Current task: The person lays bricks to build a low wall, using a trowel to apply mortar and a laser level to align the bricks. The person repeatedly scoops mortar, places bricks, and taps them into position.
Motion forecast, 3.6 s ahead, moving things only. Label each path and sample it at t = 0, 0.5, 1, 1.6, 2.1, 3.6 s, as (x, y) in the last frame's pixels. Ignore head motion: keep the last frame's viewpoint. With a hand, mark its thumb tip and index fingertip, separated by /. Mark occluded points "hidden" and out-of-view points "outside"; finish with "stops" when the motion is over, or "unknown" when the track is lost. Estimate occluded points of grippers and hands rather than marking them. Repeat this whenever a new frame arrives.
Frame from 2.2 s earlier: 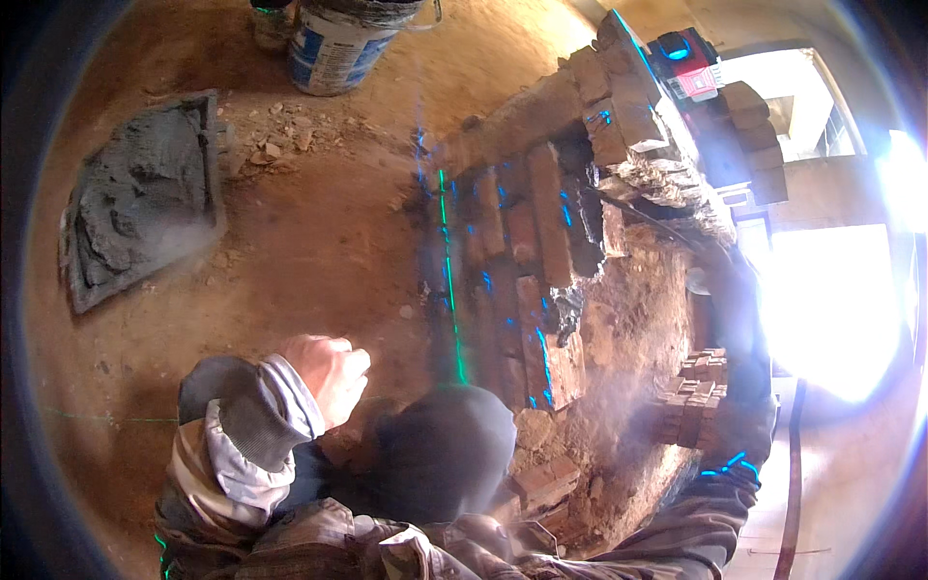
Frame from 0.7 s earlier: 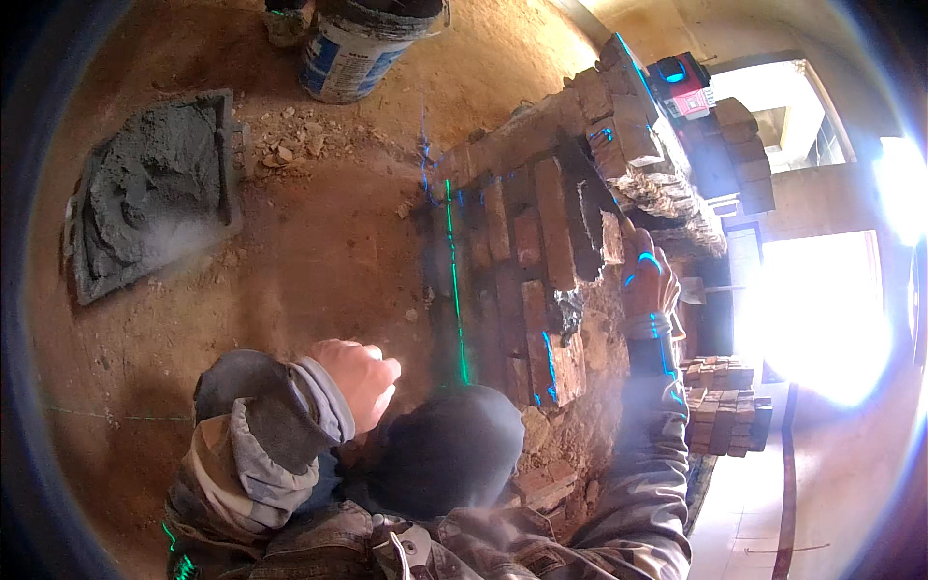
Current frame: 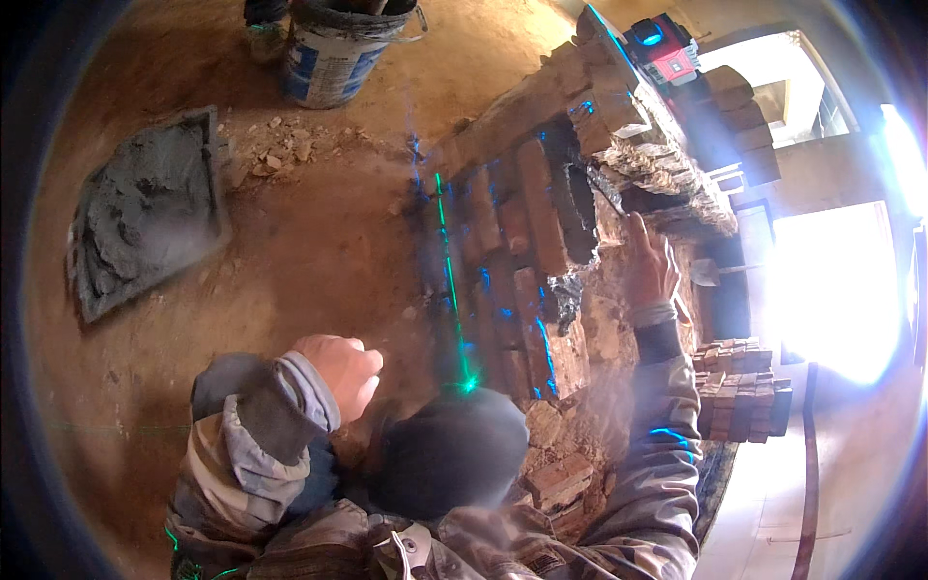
brick trowel with orange handle: (615, 203) (636, 258) (553, 267) (486, 176) (522, 223) (617, 535)
left hand: (372, 381)/(360, 376) (368, 385)/(356, 380) (338, 396)/(327, 394) (289, 405)/(280, 403) (292, 408)/(285, 402) (527, 474)/(528, 464)
right hand: (643, 253)/(637, 219) (676, 305)/(673, 281) (522, 296)/(504, 301) (453, 196)/(434, 206) (485, 226)/(467, 226) (592, 546)/(586, 549)

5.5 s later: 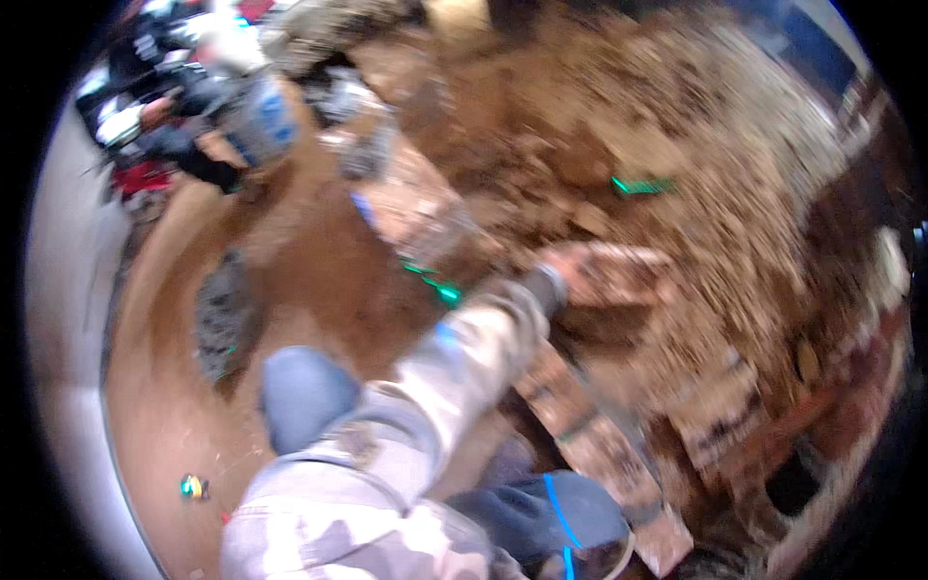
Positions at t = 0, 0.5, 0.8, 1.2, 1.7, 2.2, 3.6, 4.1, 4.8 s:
brick trowel with orange handle: hidden (691, 297) (715, 314) (691, 331) (736, 273) (735, 273) (657, 310) (638, 132) (559, 229)
reddish clay brick: (616, 275) (611, 275) (617, 285) (628, 309) (636, 305) (596, 301) (558, 303) (422, 363) (341, 347)
left hand: (593, 256)/(574, 256) (575, 260)/(568, 253) (594, 279)/(571, 260) (586, 322)/(590, 285) (614, 338)/(612, 303) (607, 343)/(589, 304) (568, 341)/(553, 306) (434, 367)/(445, 332) (373, 365)/(374, 333)
right hand: (851, 337)/(834, 324) (692, 371)/(688, 382) (703, 382)/(694, 396) (685, 397)/(682, 407) (732, 361)/(723, 374) (726, 376)/(715, 387) (669, 407)/(673, 421) (629, 280)/(624, 306) (557, 353)/(554, 370)

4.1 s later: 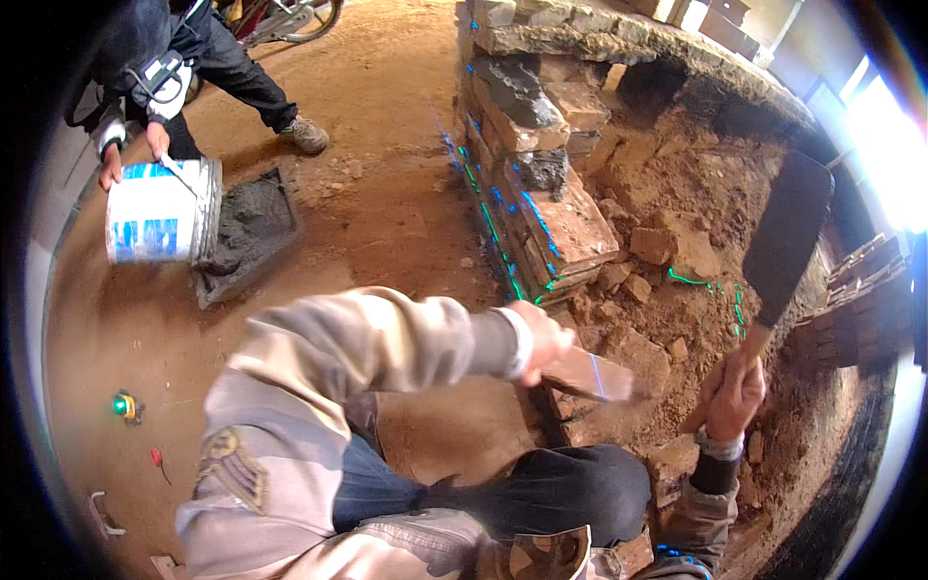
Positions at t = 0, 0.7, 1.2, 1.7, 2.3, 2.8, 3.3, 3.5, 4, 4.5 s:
brick trowel with orange handle: (776, 275) (707, 306) (696, 324) (681, 321) (715, 338) (665, 305) (682, 313) (679, 310) (687, 293) (685, 302)
reddish clay brick: (583, 373) (496, 340) (478, 346) (469, 351) (467, 351) (455, 334) (456, 335) (456, 316) (397, 145) (390, 207)
left hand: (526, 372)/(545, 342) (451, 352)/(456, 318) (436, 356)/(444, 323) (430, 357)/(440, 327) (424, 354)/(436, 325) (413, 346)/(422, 310) (416, 347)/(427, 311) (414, 334)/(425, 295) (334, 152)/(407, 163) (318, 193)/(416, 187)
right hand: (735, 353)/(725, 367) (677, 387)/(666, 399) (656, 400)/(642, 411) (644, 395)/(631, 404) (662, 404)/(648, 415) (627, 374)/(614, 383) (638, 377)/(624, 387) (633, 374)/(620, 382) (646, 358)/(633, 366) (641, 362)/(630, 369)

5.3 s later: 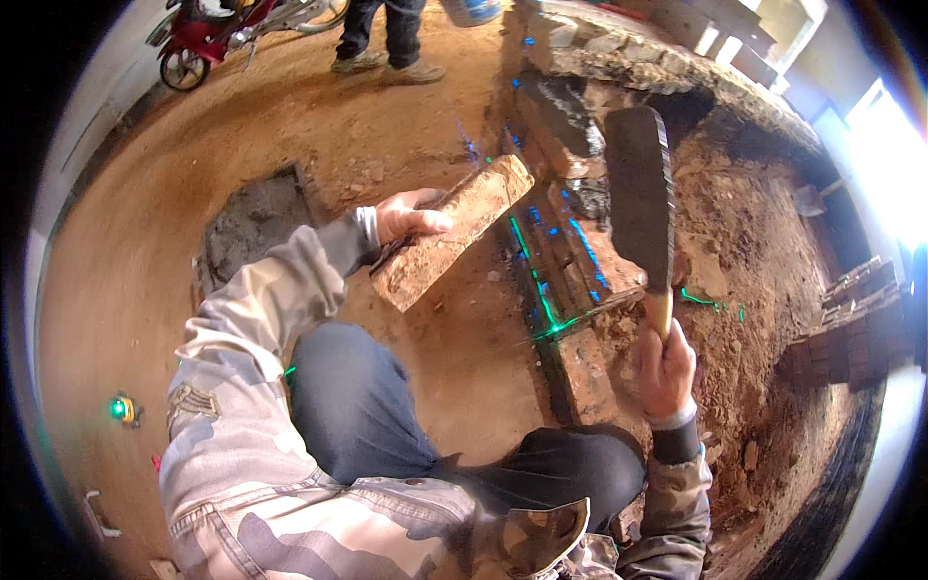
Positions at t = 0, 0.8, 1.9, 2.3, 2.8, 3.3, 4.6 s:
brick trowel with orange handle: (648, 239) (467, 245) (746, 173) (731, 209) (698, 191) (566, 249) (540, 147)
reddish clay brick: (452, 232) (391, 297) (439, 102) (511, 151) (526, 134) (434, 135) (419, 159)
left hand: (446, 226)/(461, 209) (387, 285)/(411, 293) (433, 91)/(491, 100) (480, 137)/(488, 138) (466, 127)/(521, 123) (384, 136)/(416, 128) (373, 157)/(400, 142)
right hand: (644, 333)/(645, 338) (501, 308)/(512, 310) (720, 240)/(696, 255) (708, 268)/(692, 280) (691, 276)/(679, 278) (637, 344)/(633, 297) (594, 226)/(586, 188)

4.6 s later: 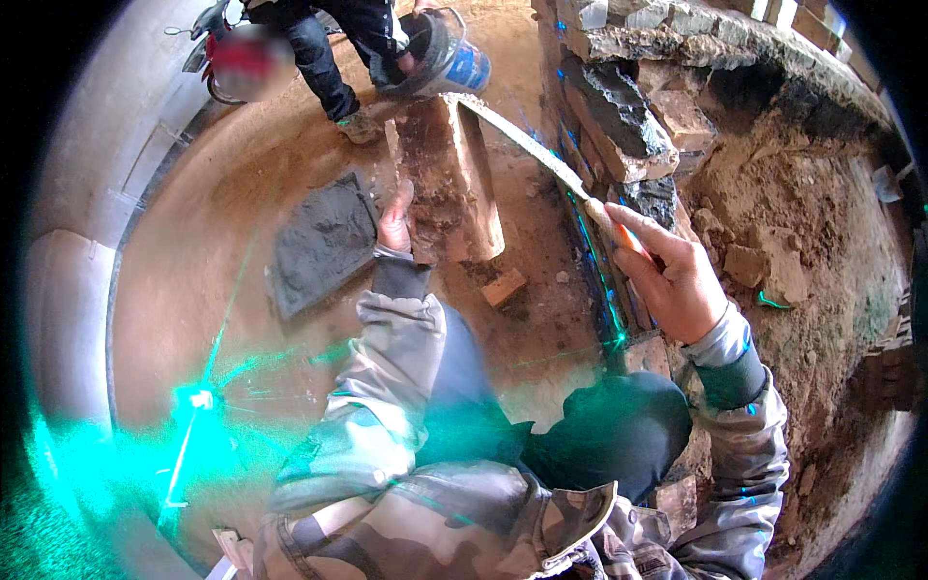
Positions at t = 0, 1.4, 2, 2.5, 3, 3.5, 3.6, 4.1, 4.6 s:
brick trowel with orange handle: (554, 167) (581, 274) (688, 196) (739, 225) (751, 253) (751, 242) (752, 232) (735, 173) (508, 122)
reddish clay brick: (445, 180) (438, 167) (426, 103) (585, 131) (632, 126) (656, 123) (658, 122) (650, 116) (617, 108)
left hand: (396, 187)/(424, 165) (397, 176)/(418, 160) (337, 145)/(405, 97) (600, 114)/(549, 83) (658, 110)/(595, 81) (673, 105)/(626, 95) (672, 104)/(625, 95) (664, 92)/(614, 81) (562, 161)/(582, 176)
right hand: (622, 255)/(612, 210) (655, 354)/(643, 304) (721, 319)/(723, 263) (748, 336)/(755, 292) (755, 344)/(754, 309) (760, 325)/(757, 293) (760, 322)/(757, 289) (754, 278)/(756, 233) (603, 227)/(599, 171)

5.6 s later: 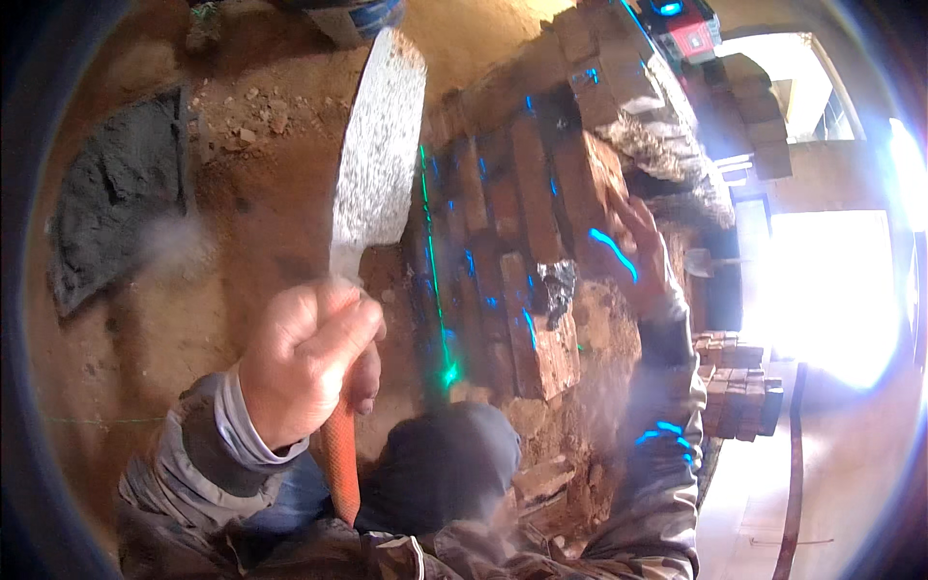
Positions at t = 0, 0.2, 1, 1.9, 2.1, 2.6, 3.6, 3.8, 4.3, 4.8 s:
brick trowel with orange handle: (362, 210) (382, 195) (384, 207) (389, 203) (430, 173) (609, 45) (600, 58) (602, 57) (426, 43) (431, 84)
reddish clay brick: (597, 200) (589, 197) (582, 181) (585, 185) (587, 185) (597, 185) (585, 181) (587, 176) (576, 161) (584, 167)
left hand: (375, 303)/(372, 333) (382, 289)/(379, 320) (378, 281)/(369, 313) (377, 273)/(362, 300) (410, 244)/(387, 268) (590, 111)/(548, 91) (592, 107)/(549, 94) (595, 110)/(552, 92) (439, 86)/(416, 112) (441, 123)/(408, 137)
right hand: (596, 243)/(612, 195) (593, 232)/(610, 185) (592, 210)/(609, 168) (583, 202)/(601, 163) (577, 194)/(599, 157) (563, 203)/(599, 162) (567, 192)/(587, 159) (568, 184)/(591, 151) (563, 189)/(591, 149) (574, 197)/(601, 157)

